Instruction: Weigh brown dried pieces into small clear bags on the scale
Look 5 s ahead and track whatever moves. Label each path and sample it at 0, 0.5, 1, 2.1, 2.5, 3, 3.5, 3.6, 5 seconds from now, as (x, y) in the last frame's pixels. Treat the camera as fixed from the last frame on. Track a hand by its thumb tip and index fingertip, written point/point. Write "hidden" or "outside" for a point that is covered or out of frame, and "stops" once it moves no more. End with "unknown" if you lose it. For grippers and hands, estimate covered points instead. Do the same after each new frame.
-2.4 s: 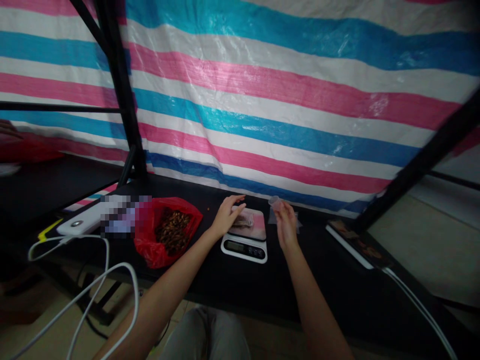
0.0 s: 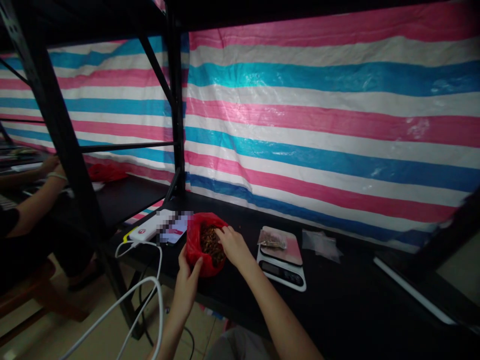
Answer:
small clear plastic cup: (230, 240) (214, 239) (217, 235) (295, 226) (289, 225) (290, 224) (306, 223) (308, 226) (308, 235)
left hand: (199, 255)/(187, 242) (202, 254)/(194, 243) (196, 255)/(185, 243) (286, 241)/(288, 231) (283, 234)/(284, 227) (281, 231)/(283, 225) (287, 246)/(287, 228) (286, 242)/(286, 226) (264, 221)/(266, 222)
right hand: (221, 239)/(215, 232) (215, 242)/(209, 232) (214, 238)/(212, 229) (302, 227)/(300, 224) (294, 227)/(294, 218) (295, 228)/(294, 218) (310, 227)/(312, 226) (311, 228)/(315, 226) (304, 235)/(310, 230)

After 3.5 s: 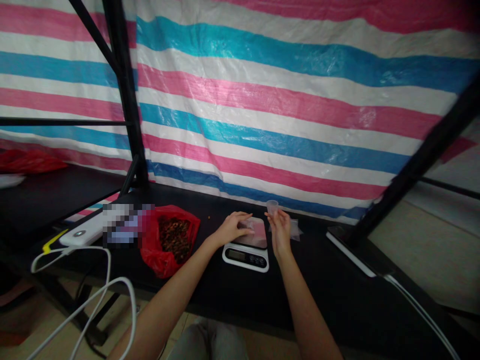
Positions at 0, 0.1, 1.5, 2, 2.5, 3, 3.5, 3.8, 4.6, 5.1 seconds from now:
small clear plastic cup: (272, 209) (274, 211) (275, 220) (264, 207) stops
small clear zip bag: (245, 226) (246, 226) (240, 228) (240, 228) (240, 228) (238, 223) (246, 216) (244, 226) (244, 221) (244, 221)
left hand: (254, 233)/(255, 215) (253, 229)/(255, 213) (233, 210)/(235, 211) (233, 211)/(236, 212) (231, 210)/(233, 209) (237, 208)/(238, 213) (250, 226)/(250, 220) (244, 209)/(246, 213) (240, 206)/(239, 207) (239, 206)/(239, 208)
right hand: (276, 212)/(278, 212) (277, 213)/(281, 211) (271, 221)/(277, 215) (263, 210)/(265, 200) (259, 210)/(261, 215) (244, 219)/(240, 219) (259, 210)/(254, 213) (257, 212)/(253, 216) (257, 212)/(253, 213) (257, 214)/(254, 219)

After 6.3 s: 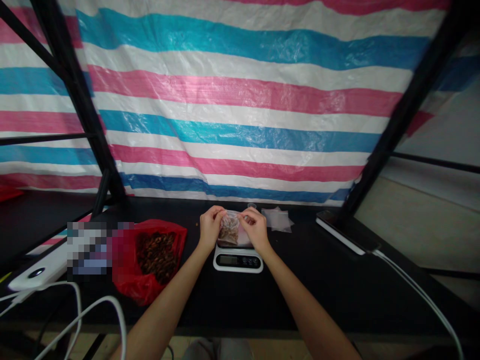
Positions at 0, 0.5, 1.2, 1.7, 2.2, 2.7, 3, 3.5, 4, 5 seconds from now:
small clear zip bag: (230, 227) (233, 228) (233, 231) (235, 230) (231, 227) (195, 208) stops
red plastic bag of brown dried pieces: (150, 260) (150, 260) (150, 260) (150, 260) (150, 260) (150, 260) (150, 260) (150, 260) (142, 260) (134, 255)
left hand: (225, 211)/(226, 213) (230, 213)/(231, 214) (232, 216)/(234, 217) (231, 215)/(233, 216) (223, 211)/(227, 211) (185, 209)/(184, 204) (203, 217)/(185, 205) (194, 224)/(198, 223) (167, 230)/(169, 227) (144, 249)/(144, 250)
right hand: (239, 215)/(239, 220) (239, 216)/(236, 217) (238, 218)/(237, 220) (239, 216)/(238, 219) (243, 212)/(239, 215) (250, 208)/(243, 210) (249, 209)/(243, 211) (260, 205)/(254, 207) (267, 203)/(261, 206) (262, 209)/(257, 210)

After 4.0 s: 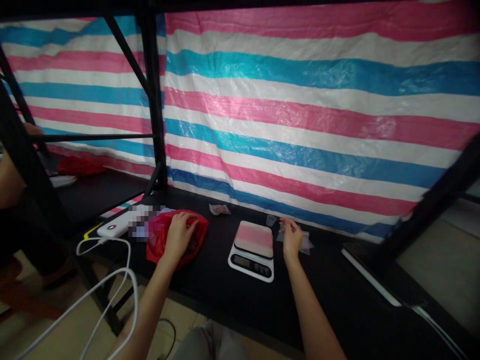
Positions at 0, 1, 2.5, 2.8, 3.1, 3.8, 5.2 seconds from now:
small clear plastic cup: (271, 221) (271, 221) (269, 210) (190, 221) (185, 230) (182, 236) (182, 237)
red plastic bag of brown dried pieces: (178, 238) (174, 232) (169, 238) (171, 240) (166, 240) (175, 238) (173, 233)
left hand: (197, 220)/(199, 218) (181, 230)/(180, 230) (164, 287)/(169, 269) (181, 284)/(190, 277) (159, 280)/(168, 267) (165, 243)/(156, 236) (164, 234)/(162, 229)
right hand: (288, 218)/(281, 219) (282, 223)/(277, 223) (267, 208)/(272, 204) (195, 227)/(194, 216) (193, 233)/(188, 225) (191, 240)/(188, 233) (184, 243)/(179, 232)

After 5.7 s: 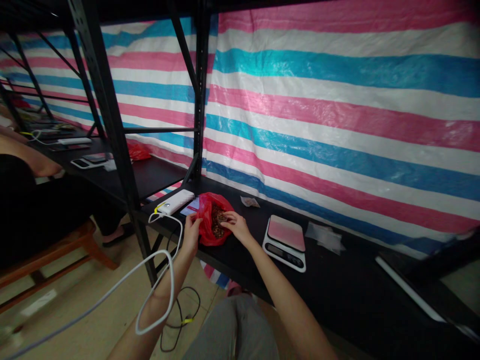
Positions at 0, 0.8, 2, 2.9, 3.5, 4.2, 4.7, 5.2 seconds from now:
small clear plastic cup: (222, 220) (307, 226) (332, 250) (333, 244) stops
small clear zip bag: hidden hidden (318, 209) (308, 215) (301, 220) (299, 207) (291, 209) (294, 208)
left hand: (202, 218)/(199, 215) (262, 233)/(269, 228) (321, 216)/(312, 199) (298, 216)/(305, 203) (303, 217)/(302, 217) (297, 212)/(294, 214) (297, 216)/(297, 218) (295, 218)/(294, 221)
right hand: (220, 224)/(222, 215) (302, 229)/(305, 221) (328, 255)/(332, 243) (302, 213)/(299, 205) (306, 213)/(303, 214) (299, 214)/(297, 211) (297, 215)/(293, 212) (298, 218)/(292, 215)

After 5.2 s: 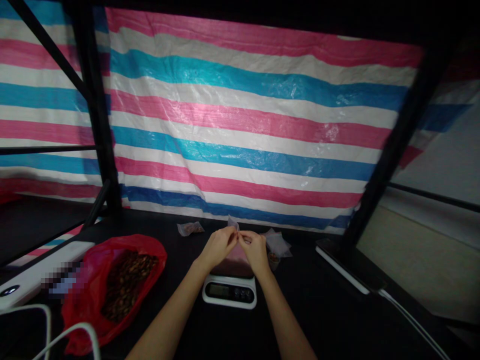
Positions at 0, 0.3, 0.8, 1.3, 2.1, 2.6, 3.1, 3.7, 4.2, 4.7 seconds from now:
small clear plastic cup: (273, 261) (273, 261) (273, 261) (273, 261) (275, 259) (276, 258) (262, 243) (243, 238) (236, 231) (251, 233)
small clear zip bag: (234, 225) (240, 226) (238, 221) (242, 247) (237, 243) (235, 249) (237, 244) (231, 239) (227, 240) (234, 247)
left hand: (236, 237)/(236, 241) (234, 236)/(234, 240) (233, 237)/(235, 237) (245, 253)/(248, 234) (241, 252)/(242, 230) (241, 265)/(242, 241) (243, 257)/(245, 236) (242, 249)/(244, 235) (240, 246)/(240, 236) (241, 259)/(243, 236)
right hand: (239, 235)/(234, 234) (247, 231)/(243, 232) (244, 231)/(243, 231) (241, 236)/(238, 236) (244, 238)/(240, 236) (276, 270)/(274, 246) (256, 250)/(255, 237) (246, 243)/(240, 232) (244, 235)/(232, 230) (253, 237)/(250, 227)

